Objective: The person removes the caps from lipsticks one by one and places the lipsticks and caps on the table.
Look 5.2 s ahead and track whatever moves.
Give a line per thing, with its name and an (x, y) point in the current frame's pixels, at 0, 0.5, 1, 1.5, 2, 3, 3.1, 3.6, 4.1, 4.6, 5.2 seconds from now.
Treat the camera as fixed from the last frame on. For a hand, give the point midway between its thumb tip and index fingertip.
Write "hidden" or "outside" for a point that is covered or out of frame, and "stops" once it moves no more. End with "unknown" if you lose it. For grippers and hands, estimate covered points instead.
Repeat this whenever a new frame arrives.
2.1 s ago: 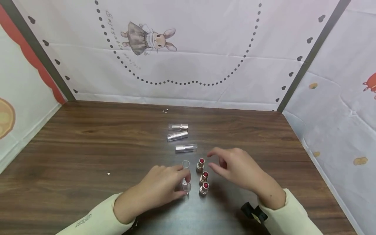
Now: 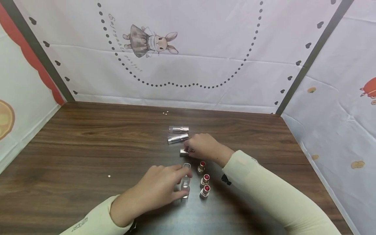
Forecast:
lipstick in metallic tube: (187, 152) (191, 151) (203, 146) (207, 150) (208, 154) (201, 167) stops
clear plastic lipstick cap: hidden hidden hidden (215, 153) (212, 159) (199, 173) (198, 174) (194, 174) (191, 172) (190, 167) (188, 168)
left hand: (183, 184) (182, 183) (183, 180) (183, 177) (182, 178) (184, 178) (184, 178) (185, 176) (182, 174) (179, 168) (185, 168)
right hand: (181, 152) (186, 151) (197, 148) (201, 151) (200, 154) (194, 167) (193, 168) (195, 168) (194, 168) stops

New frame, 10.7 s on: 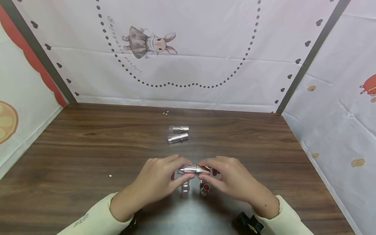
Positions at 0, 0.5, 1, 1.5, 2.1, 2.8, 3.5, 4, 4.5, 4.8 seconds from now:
lipstick in metallic tube: (198, 170) (198, 170) (198, 170) (200, 168) (207, 162) (209, 153) (203, 156) stops
clear plastic lipstick cap: (187, 170) (187, 171) (187, 170) (184, 168) (183, 161) (178, 152) (180, 155) (180, 153) (181, 150) (183, 151)
left hand: (186, 170) (187, 171) (186, 171) (184, 169) (177, 162) (171, 153) (175, 155) (174, 153) (174, 151) (176, 151)
right hand: (191, 171) (191, 172) (190, 172) (192, 169) (199, 164) (199, 155) (195, 159) (194, 160) (195, 160) (196, 162)

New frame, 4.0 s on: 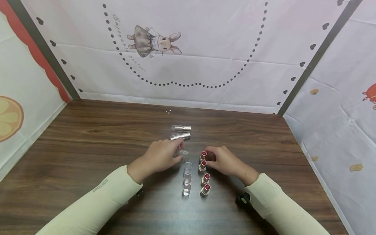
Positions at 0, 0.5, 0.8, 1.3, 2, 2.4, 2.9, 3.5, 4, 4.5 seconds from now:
left hand: (176, 152) (176, 150) (179, 150) (181, 154) (180, 158) (175, 149) (168, 138) stops

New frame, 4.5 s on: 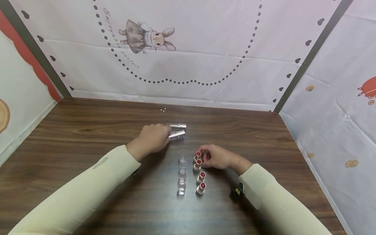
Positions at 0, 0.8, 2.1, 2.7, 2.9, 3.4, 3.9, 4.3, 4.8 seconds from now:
metallic lipstick with clear cap: (176, 134) (178, 139) (191, 156) (190, 157) (189, 157) (188, 156) (185, 158) stops
left hand: (162, 138) (165, 142) (175, 157) stops
right hand: (191, 162) (192, 161) (194, 151) (189, 158) (189, 157) (187, 154) (186, 159) stops

